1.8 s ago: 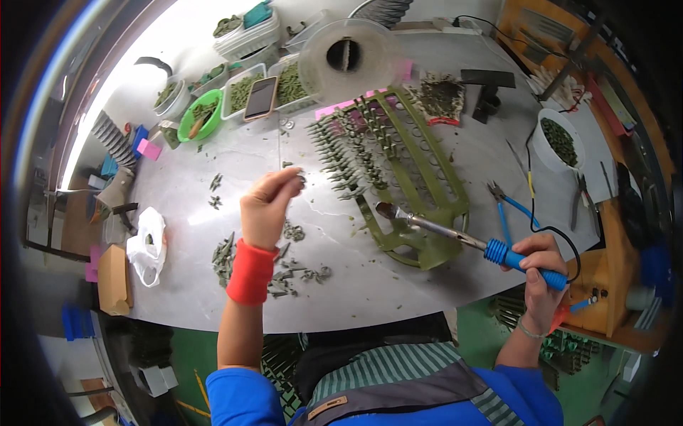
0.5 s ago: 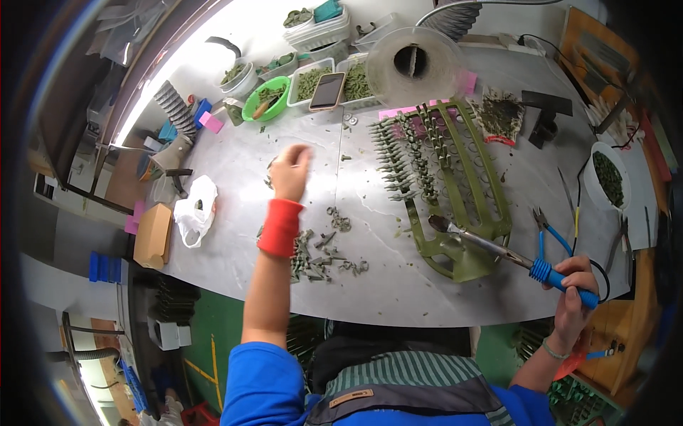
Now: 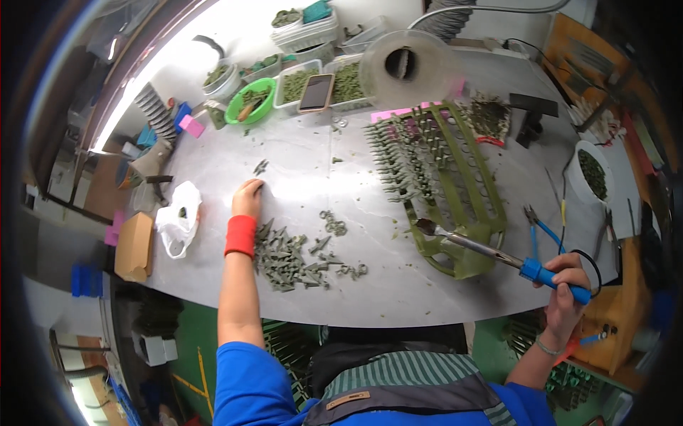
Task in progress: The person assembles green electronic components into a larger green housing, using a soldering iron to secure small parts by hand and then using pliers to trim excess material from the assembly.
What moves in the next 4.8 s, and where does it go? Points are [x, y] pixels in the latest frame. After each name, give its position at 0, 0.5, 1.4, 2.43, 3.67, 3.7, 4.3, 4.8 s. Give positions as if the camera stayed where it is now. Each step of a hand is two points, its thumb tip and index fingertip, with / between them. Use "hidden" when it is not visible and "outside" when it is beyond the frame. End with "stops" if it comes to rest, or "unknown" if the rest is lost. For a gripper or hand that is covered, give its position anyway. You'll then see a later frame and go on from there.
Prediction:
blue-handled soldering iron: [507, 260] [504, 257] [490, 246] [499, 269] [512, 257] [511, 257] [492, 246] [523, 259]
small green wax part: [259, 187] [314, 196] [409, 209] hidden hidden hidden hidden hidden
small green wax part: [260, 167] [260, 167] [260, 167] [255, 169] [397, 213] [399, 214] [412, 217] hidden
left hand: [257, 190]/[261, 182] [310, 196]/[307, 173] [398, 214]/[401, 202] [256, 170]/[249, 168] [384, 219]/[385, 206] [389, 220]/[390, 207] [404, 220]/[408, 211] [385, 236]/[388, 232]
right hand: [560, 285]/[555, 279] [550, 280]/[548, 274] [527, 266]/[527, 260] [553, 291]/[549, 286] [559, 281]/[556, 274] [557, 280]/[553, 274] [529, 264]/[527, 259] [574, 282]/[568, 276]

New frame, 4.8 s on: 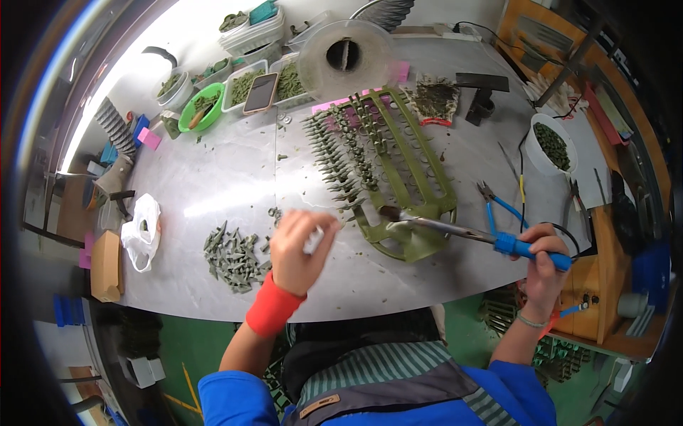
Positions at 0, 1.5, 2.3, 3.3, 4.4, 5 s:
blue-handled soldering iron: [479, 235] [482, 225] [457, 227] [465, 239] [471, 215] [472, 212]
left hand: [330, 225]/[332, 220] [308, 231]/[309, 222] [345, 218]/[349, 210] [267, 204]/[262, 205] [365, 192]/[371, 184] [368, 193]/[369, 188]
right hand: [538, 255]/[531, 249] [543, 246]/[536, 241] [510, 233]/[504, 231] [530, 245]/[521, 239] [524, 224]/[516, 220] [526, 220]/[518, 217]

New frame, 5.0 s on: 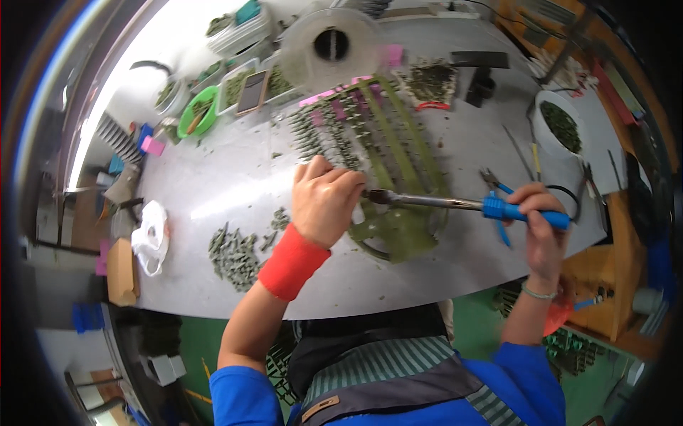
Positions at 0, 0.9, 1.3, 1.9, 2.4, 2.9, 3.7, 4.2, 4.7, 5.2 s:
blue-handled soldering iron: [471, 206] [481, 218] [478, 211] [465, 200] [484, 214] [482, 213] [472, 199] [535, 150] [516, 66] [504, 63]
left hand: [360, 188]/[361, 182] [265, 198]/[266, 191] [327, 203]/[329, 195] [365, 194]/[368, 187] [274, 197]/[273, 196] [273, 215]/[274, 208] [366, 204]/[370, 198] [386, 266]/[380, 248] [377, 264]/[374, 253] [372, 268]/[370, 255]
right hand: [531, 214]/[522, 211] [553, 228]/[544, 221] [546, 217]/[536, 213] [517, 201]/[507, 199] [557, 218]/[546, 214] [558, 216]/[549, 211] [528, 194]/[519, 192] [589, 171]/[580, 160] [556, 67]/[547, 68] [514, 150]/[519, 134]

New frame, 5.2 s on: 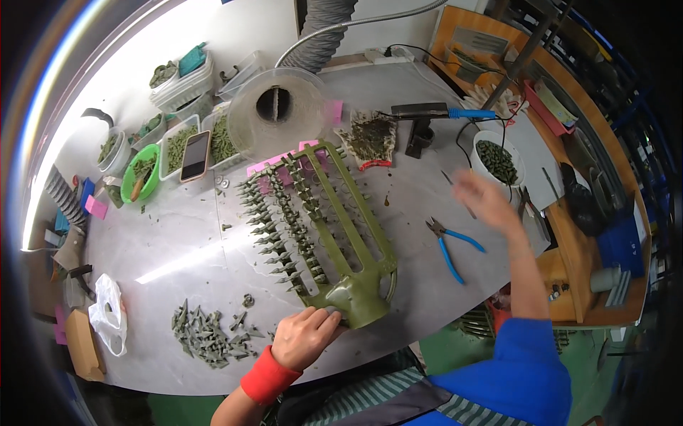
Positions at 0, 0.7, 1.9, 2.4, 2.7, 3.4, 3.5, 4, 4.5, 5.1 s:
large green wax assembly frame: [322, 229] [324, 227] [251, 206] [195, 204] [157, 238] [139, 265] [141, 264] [140, 264] stops
blue-handled cutting pliers: [449, 242] [437, 248] [353, 326] [339, 283] [335, 315] [292, 332] [292, 329] [305, 321] [290, 319] [285, 323]
left hand: [341, 328]/[337, 318] [331, 309]/[330, 288] [273, 281]/[291, 275] [242, 260]/[255, 248] [209, 243]/[222, 231] [187, 239]/[198, 229] [188, 238]/[200, 227] [203, 235]/[208, 217] [193, 224]/[205, 217] [199, 228]/[208, 217]
right hand: [456, 197]/[458, 179] [431, 261]/[427, 251] [326, 312]/[342, 290] [302, 307]/[315, 289] [336, 326]/[319, 303] [286, 358]/[273, 322] [284, 352]/[274, 327] [290, 343]/[287, 336] [283, 352]/[267, 314] [274, 350]/[264, 328]

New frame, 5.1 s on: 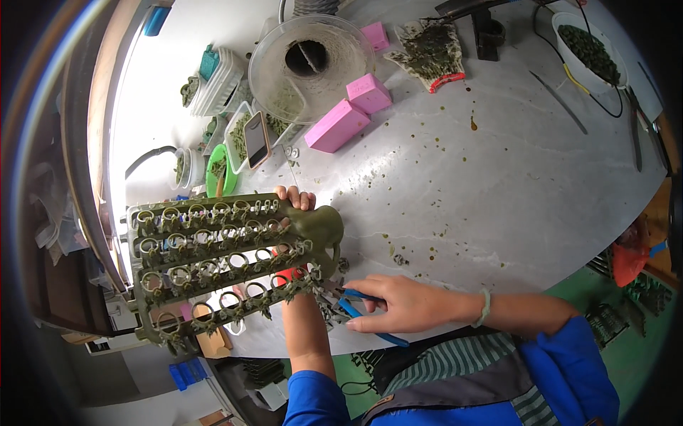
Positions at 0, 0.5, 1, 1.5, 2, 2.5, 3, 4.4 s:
large green wax assembly frame: [227, 261] [229, 250] [226, 233] [225, 241] [232, 236] [231, 232] [227, 233] [284, 236]
blue-handled cutting pliers: [357, 306] [396, 271] [371, 288] [330, 308] [340, 309] [358, 312] [396, 295] [456, 226]
left hand: [274, 213]/[282, 197] [266, 209]/[276, 201] [264, 207]/[276, 202] [275, 216]/[283, 201] [283, 212]/[293, 200] [280, 207]/[290, 199] [265, 218]/[276, 210] [331, 266]/[338, 247]
right hand: [353, 329]/[352, 299] [386, 257]/[379, 282] [368, 323]/[366, 283] [344, 339]/[323, 283] [348, 340]/[339, 297] [363, 343]/[356, 307] [384, 333]/[369, 304] [444, 231]/[438, 208]

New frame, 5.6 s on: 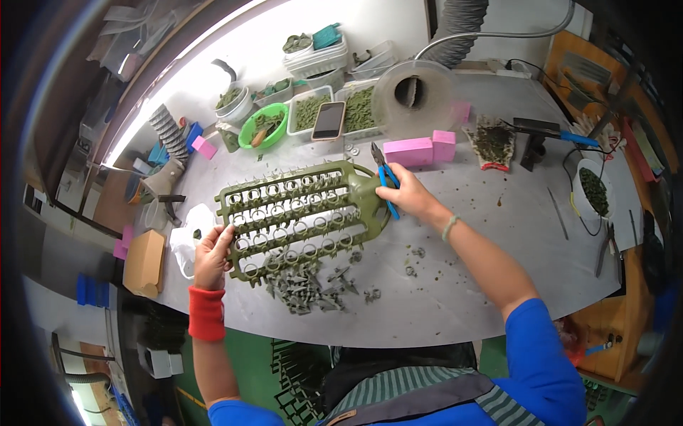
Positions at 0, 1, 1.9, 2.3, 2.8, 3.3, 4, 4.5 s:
large green wax assembly frame: [299, 219] [316, 224] [318, 225] [319, 221] stops
blue-handled cutting pliers: [385, 178] [386, 266] [384, 267] [392, 257] [385, 256] [390, 252] [393, 258] [404, 276]
left hand: [228, 228]/[232, 232] [247, 249]/[254, 252] [253, 257]/[259, 258] [261, 254]/[264, 260] [257, 251]/[261, 253] stops
right hand: [377, 190]/[379, 175] [387, 294]/[398, 260] [376, 292]/[400, 264] [390, 275]/[397, 266] [385, 276]/[395, 248] [391, 276]/[390, 244] [390, 273]/[398, 265] [401, 268]/[397, 281]

